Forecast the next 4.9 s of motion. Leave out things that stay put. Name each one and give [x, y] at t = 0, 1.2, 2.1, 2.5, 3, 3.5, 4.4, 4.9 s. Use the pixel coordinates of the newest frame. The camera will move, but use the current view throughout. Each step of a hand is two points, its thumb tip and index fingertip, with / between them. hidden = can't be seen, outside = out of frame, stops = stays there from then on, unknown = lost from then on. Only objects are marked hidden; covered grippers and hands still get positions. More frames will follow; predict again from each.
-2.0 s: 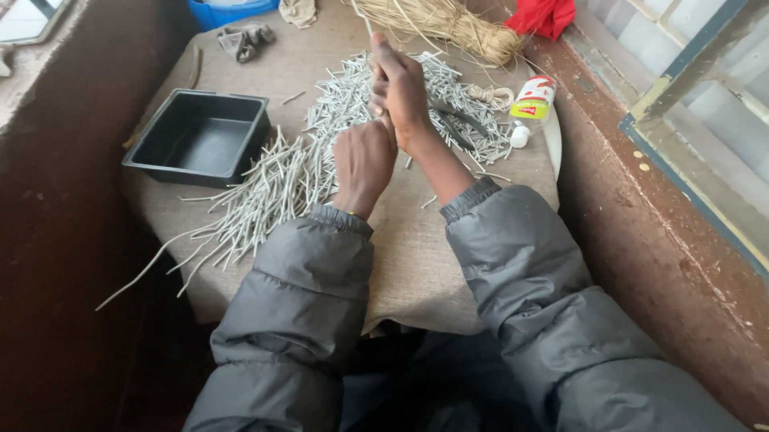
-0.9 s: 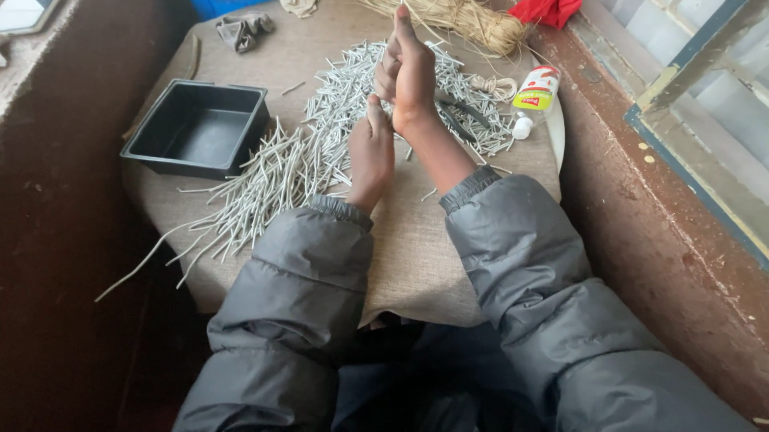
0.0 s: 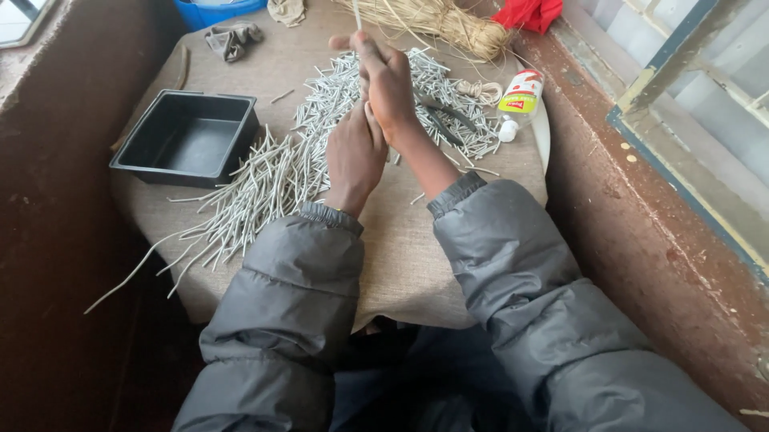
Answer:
long gray wire: [358, 24] [371, 32] outside [373, 17] [383, 10] [402, 1] outside [339, 18]
left hand: [370, 108]/[374, 127] [391, 118]/[376, 159] [380, 108]/[381, 160] [378, 111]/[376, 150] [362, 105]/[382, 145] [379, 111]/[379, 123] [418, 126]/[417, 137] [376, 114]/[386, 114]
right hand: [359, 34]/[331, 44] [361, 23]/[339, 32] outside/[380, 32] [375, 23]/[352, 40] [393, 3]/[371, 32] [400, 3]/[372, 11] [402, 6]/[380, 8] [342, 50]/[327, 58]

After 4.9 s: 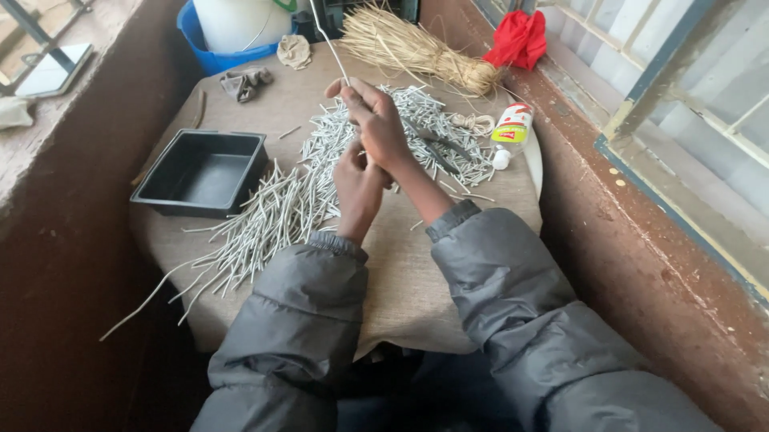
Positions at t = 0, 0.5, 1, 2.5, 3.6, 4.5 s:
long gray wire: [340, 66] [346, 40] [387, 45] [366, 70] [417, 35] [361, 55]
left hand: [375, 148]/[385, 148] [375, 147]/[379, 150] [407, 168]/[403, 156] [384, 162]/[387, 181] [400, 162]/[398, 182] [377, 162]/[382, 175]
right hand: [343, 93]/[329, 100] [356, 71]/[337, 67] [386, 61]/[366, 63] [366, 84]/[367, 115] [412, 38]/[391, 31] [359, 66]/[346, 88]

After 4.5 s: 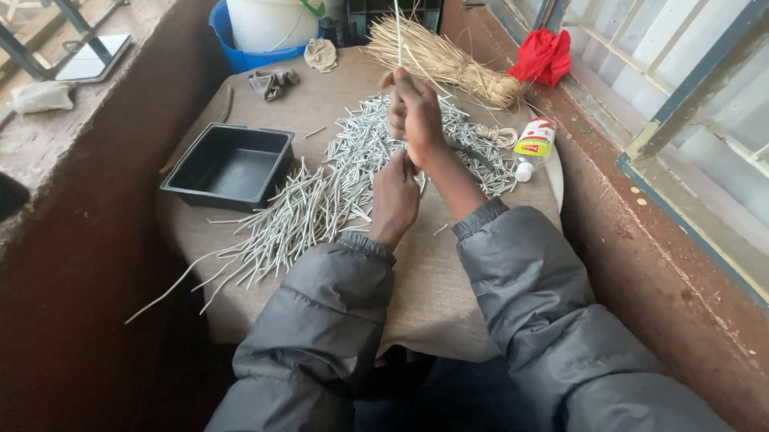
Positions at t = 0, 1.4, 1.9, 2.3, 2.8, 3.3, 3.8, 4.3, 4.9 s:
long gray wire: [400, 60] [444, 48] [425, 12] [413, 14] [415, 37] [406, 19] [451, 51] [441, 32] [428, 71]
left hand: [404, 164]/[408, 178] [412, 160]/[419, 180] [402, 140]/[405, 172] [395, 145]/[399, 183] [393, 161]/[388, 199] [408, 105]/[415, 130] [423, 184]/[437, 204] [425, 96]/[437, 117] [409, 137]/[423, 159]
right hand: [398, 70]/[383, 91] [442, 49]/[421, 37] outside outside outside outside outside [423, 17]/[402, 33] [455, 163]/[469, 140]

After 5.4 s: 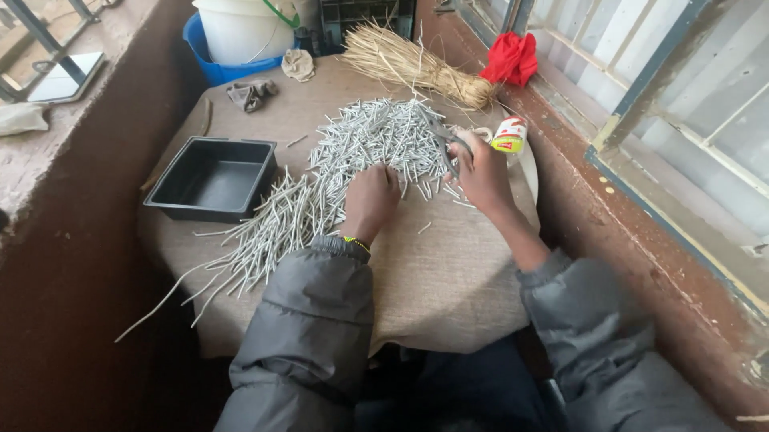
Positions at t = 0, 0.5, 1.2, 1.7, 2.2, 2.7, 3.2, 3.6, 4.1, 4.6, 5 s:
long gray wire: [408, 102] [409, 105] [407, 96] [403, 103] [406, 104] [397, 109] [395, 112] [390, 115] [378, 138] [378, 134] [394, 116]
dark long-nose pliers: [446, 140] [434, 172] [444, 162] [433, 187] [409, 182] [388, 172] [382, 170] stops
left hand: [392, 171]/[389, 187] [411, 160]/[400, 164] [429, 196]/[425, 205] [382, 198]/[372, 200] [383, 183]/[381, 197] [381, 180]/[371, 198] [375, 166]/[377, 189] [369, 158]/[370, 182] [364, 166]/[370, 187] [366, 165]/[345, 194] [369, 167]/[365, 191]
right hand: [450, 144]/[447, 145] [435, 171]/[427, 169] [432, 165]/[429, 167] [438, 190]/[436, 195] [413, 185]/[411, 195] [385, 185]/[400, 179] [375, 186]/[392, 195] [369, 189]/[383, 193] [369, 179]/[390, 199] [360, 192]/[391, 199] [375, 188]/[399, 207]

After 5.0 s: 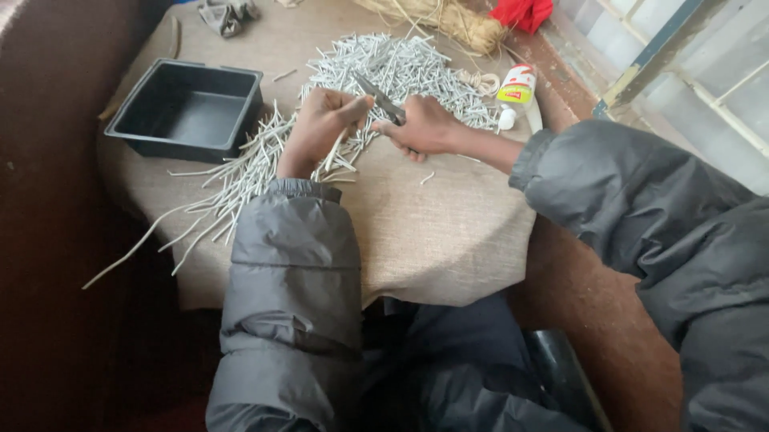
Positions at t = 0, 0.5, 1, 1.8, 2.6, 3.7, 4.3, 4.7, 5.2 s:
long gray wire: [402, 42] [409, 42] [412, 37] [419, 34] [410, 41] [416, 50] [446, 39] [476, 25] [447, 50]
dark long-nose pliers: [383, 103] [391, 110] [389, 107] [398, 113] [428, 87] [443, 88] [429, 87] [424, 90] [435, 94]
left hand: [370, 102]/[365, 131] [372, 99]/[366, 131] [376, 105]/[367, 134] [376, 109]/[369, 137] [300, 91]/[307, 64] [349, 85]/[347, 90] [338, 102]/[351, 128] [381, 127]/[370, 151] [381, 107]/[358, 144]
right hand: [373, 129]/[399, 152] [371, 138]/[395, 146] [376, 134]/[394, 152] [386, 125]/[397, 157] [420, 75]/[381, 104] [433, 77]/[402, 62] [419, 64]/[392, 76] [403, 89]/[393, 108] [419, 81]/[394, 103]

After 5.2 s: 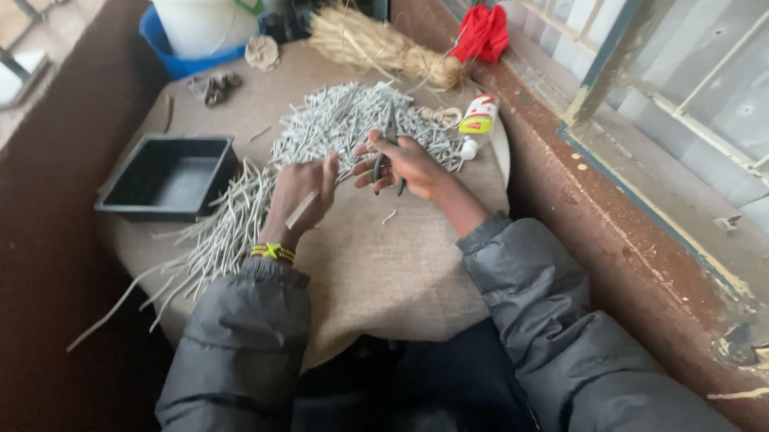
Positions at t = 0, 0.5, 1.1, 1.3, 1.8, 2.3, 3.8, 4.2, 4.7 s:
long gray wire: [390, 102] [361, 116] [362, 113] [364, 116] [366, 121] [372, 116] [361, 114] [362, 114] [363, 101]
dark long-nose pliers: [389, 140] [382, 158] [380, 169] [355, 163] [344, 165] [345, 163] [343, 161] [338, 158] [337, 155]
left hand: [334, 160]/[321, 194] [310, 149]/[316, 191] [304, 146]/[316, 190] [314, 150]/[320, 193] [323, 155]/[321, 198] [322, 152]/[326, 196] [314, 149]/[318, 187] [306, 142]/[318, 182] [303, 142]/[321, 178]
right hand: [370, 131]/[354, 152] [369, 193]/[357, 169] [388, 181]/[394, 188] [355, 179]/[370, 186] [326, 192]/[340, 200] [329, 192]/[347, 203] [331, 183]/[352, 201] [326, 186]/[351, 207] [325, 190]/[348, 200]

